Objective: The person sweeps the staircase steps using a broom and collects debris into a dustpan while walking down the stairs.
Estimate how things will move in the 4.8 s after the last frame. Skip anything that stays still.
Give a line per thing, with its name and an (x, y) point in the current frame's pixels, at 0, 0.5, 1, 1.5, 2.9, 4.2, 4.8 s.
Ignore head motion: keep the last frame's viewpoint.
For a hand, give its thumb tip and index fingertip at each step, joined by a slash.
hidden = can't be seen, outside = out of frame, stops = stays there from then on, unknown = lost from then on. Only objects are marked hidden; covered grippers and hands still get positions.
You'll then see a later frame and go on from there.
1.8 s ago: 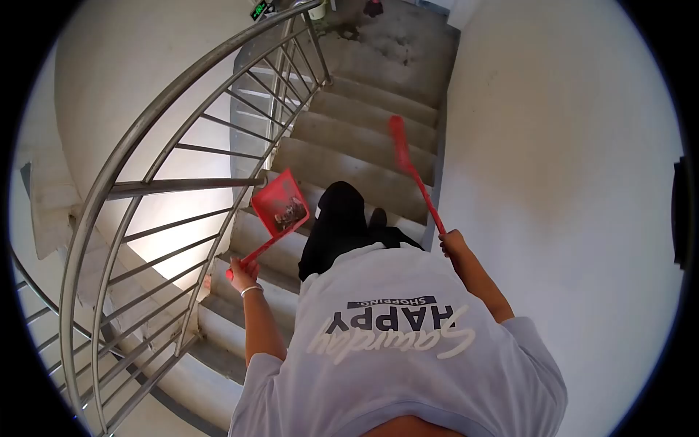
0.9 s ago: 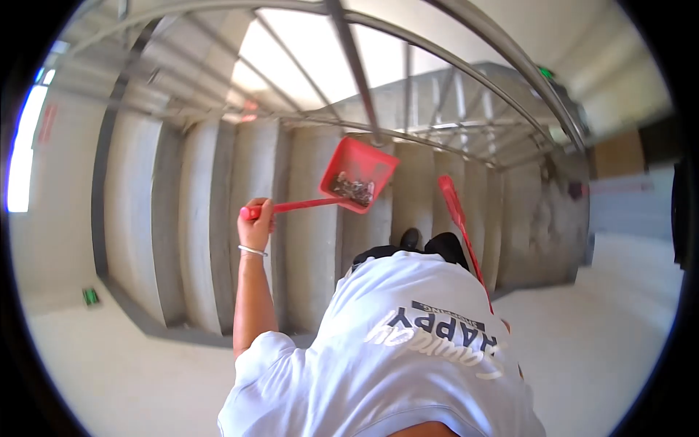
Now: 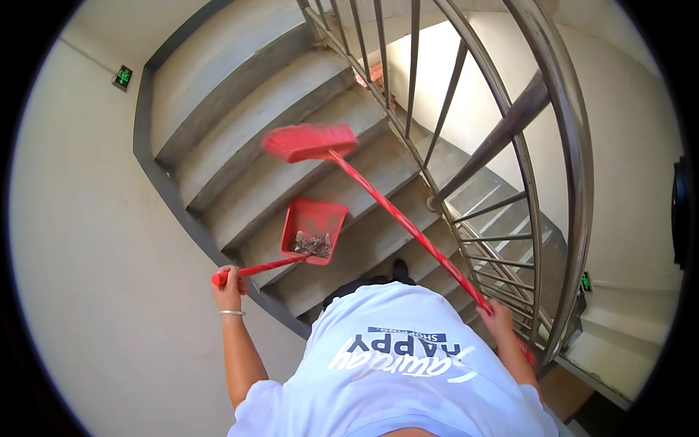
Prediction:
red broom: (393, 211) (393, 113) (359, 62) (343, 83) (355, 68) (368, 83) (356, 73)
red long-handled dustpan: (312, 234) (296, 250) (275, 251) (266, 250) (282, 239) (283, 241) (277, 246)
left hand: (234, 267)/(235, 270) (233, 313)/(234, 314) (233, 298)/(237, 300) (234, 293)/(238, 297) (230, 294)/(233, 298) (234, 296)/(237, 298) (234, 299)/(238, 301)
right hand: (478, 310)/(489, 309) (460, 153)/(461, 142) (412, 81)/(413, 79) (402, 105)/(403, 101) (402, 82)/(404, 78) (422, 104)/(422, 96) (405, 98)/(407, 93)

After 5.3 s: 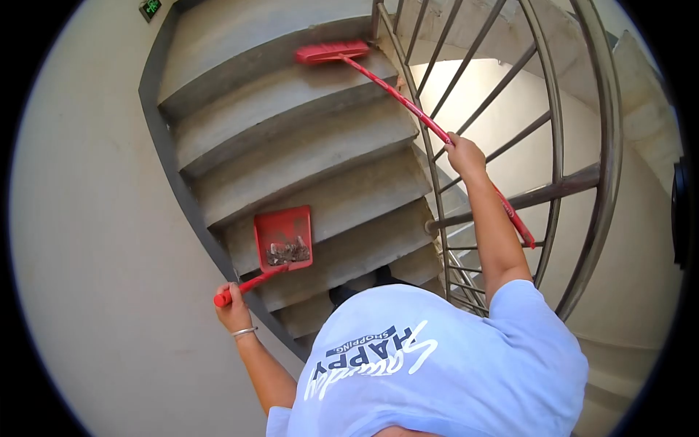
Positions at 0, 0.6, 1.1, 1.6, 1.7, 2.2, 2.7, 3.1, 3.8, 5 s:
red broom: (402, 99) (418, 109) (404, 118) (365, 111) (352, 113) (271, 113) (265, 103) (239, 102) (239, 95) (307, 105)
red long-handled dustpan: (284, 241) (288, 243) (291, 242) (279, 248) (277, 249) (262, 256) (254, 257) (260, 254) (245, 260) (261, 263)
right hand: (448, 147)/(448, 138) (455, 151)/(455, 144) (430, 158)/(432, 150) (415, 152)/(416, 140) (399, 151)/(401, 140) (338, 103)/(325, 93) (318, 91)/(311, 82) (281, 80)/(273, 76) (294, 62)/(287, 56) (371, 115)/(359, 100)

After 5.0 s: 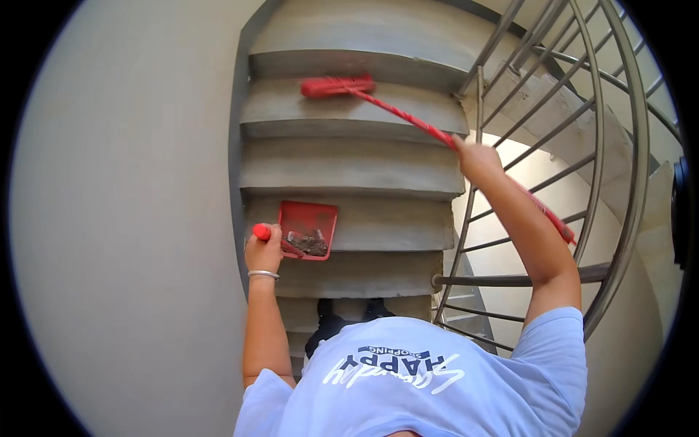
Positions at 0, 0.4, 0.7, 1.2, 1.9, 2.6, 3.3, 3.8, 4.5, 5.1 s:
red broom: (413, 120) (422, 156) (428, 151) (452, 131) (484, 161) (498, 202) (456, 234) (481, 212) (494, 227) (449, 258)
red long-handled dustpan: (307, 233) (304, 233) (308, 233) (324, 230) (333, 228) (337, 228) stops
right hand: (460, 153)/(454, 138) (507, 204)/(501, 185) (480, 204)/(478, 188) (494, 170)/(489, 156) (527, 218)/(526, 202) (521, 275)/(525, 256) (498, 302)/(499, 284) (512, 261)/(510, 249) (505, 275)/(508, 261) (487, 330)/(489, 311)

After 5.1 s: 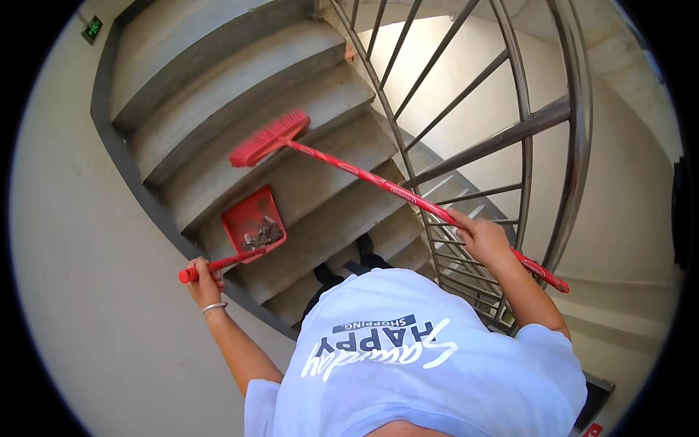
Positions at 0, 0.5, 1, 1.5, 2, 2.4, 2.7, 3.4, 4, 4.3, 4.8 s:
red broom: (374, 179) (394, 166) (355, 170) (252, 192) (170, 151) (175, 157) (210, 156) (281, 168) (255, 188) (278, 174) (351, 146)
red long-handled dustpan: (255, 224) (248, 228) (230, 243) (212, 262) (199, 263) (198, 258) (197, 257) (208, 250) (216, 241) (222, 240) (222, 236)
left hand: (199, 258)/(206, 263) (201, 260)/(208, 265) (205, 261)/(211, 265) (213, 286)/(218, 286) (201, 273)/(208, 273) (202, 267)/(208, 268) stops
right hand: (460, 231)/(451, 210) (458, 228)/(452, 206) (431, 245)/(425, 222) (355, 175)/(347, 160) (197, 96)/(186, 100) (209, 94)/(196, 97) (266, 118)/(251, 116) (369, 205)/(354, 185) (339, 229)/(329, 206) (346, 198)/(336, 181) (408, 206)/(407, 183)

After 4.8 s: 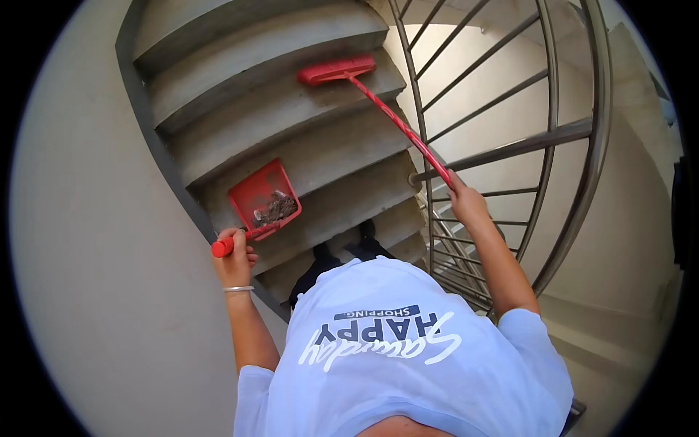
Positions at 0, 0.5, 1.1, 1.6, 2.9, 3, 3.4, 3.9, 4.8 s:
red broom: (404, 128) (338, 174) (368, 138) (408, 125) (390, 246) (388, 238) (391, 201) (406, 210) (390, 211)
red long-handled dustpan: (265, 200) (269, 186) (273, 182) (299, 167) (328, 195) (328, 194) (324, 193) (318, 202) (291, 259)
left hand: (240, 229)/(244, 233) (243, 199)/(248, 206) (236, 197)/(242, 204) (232, 196)/(239, 202) (245, 195)/(246, 205) (244, 195)/(246, 204) (235, 192)/(239, 203) (222, 190)/(228, 200) (250, 249)/(254, 247)
right hand: (451, 192)/(452, 171) (433, 237)/(425, 213) (445, 186)/(438, 167) (465, 187)/(461, 168) (418, 296)/(419, 297) (419, 298)/(421, 299) (425, 299)/(430, 299) (438, 292)/(440, 296) (431, 286)/(430, 292)

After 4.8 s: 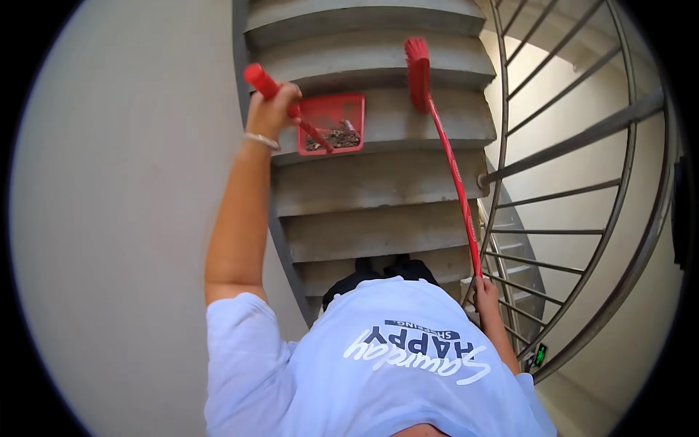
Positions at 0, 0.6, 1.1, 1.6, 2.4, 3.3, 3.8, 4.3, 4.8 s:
red broom: (454, 169) (389, 145) (359, 115) (351, 90) (473, 123) (490, 187) (465, 168) (527, 160) (537, 167)
red long-handled dustpan: (331, 126) (297, 218) (297, 214) (290, 208) (356, 222) (424, 194) (433, 192) (431, 192) (446, 189)
left hand: (291, 85)/(296, 92) (273, 263)/(277, 268) (301, 257)/(299, 259) (295, 250)/(293, 251) (364, 260)/(362, 264) (417, 207)/(415, 214) (413, 205)/(412, 216) (409, 203)/(408, 211) (410, 199)/(410, 208)
right hand: (477, 277)/(472, 287) (462, 225)/(469, 224) (425, 110)/(434, 99) (406, 82)/(417, 79) (548, 151)/(555, 151) (543, 245)/(548, 245) (519, 204)/(514, 188) (564, 208)/(562, 197) (563, 217)/(562, 207)

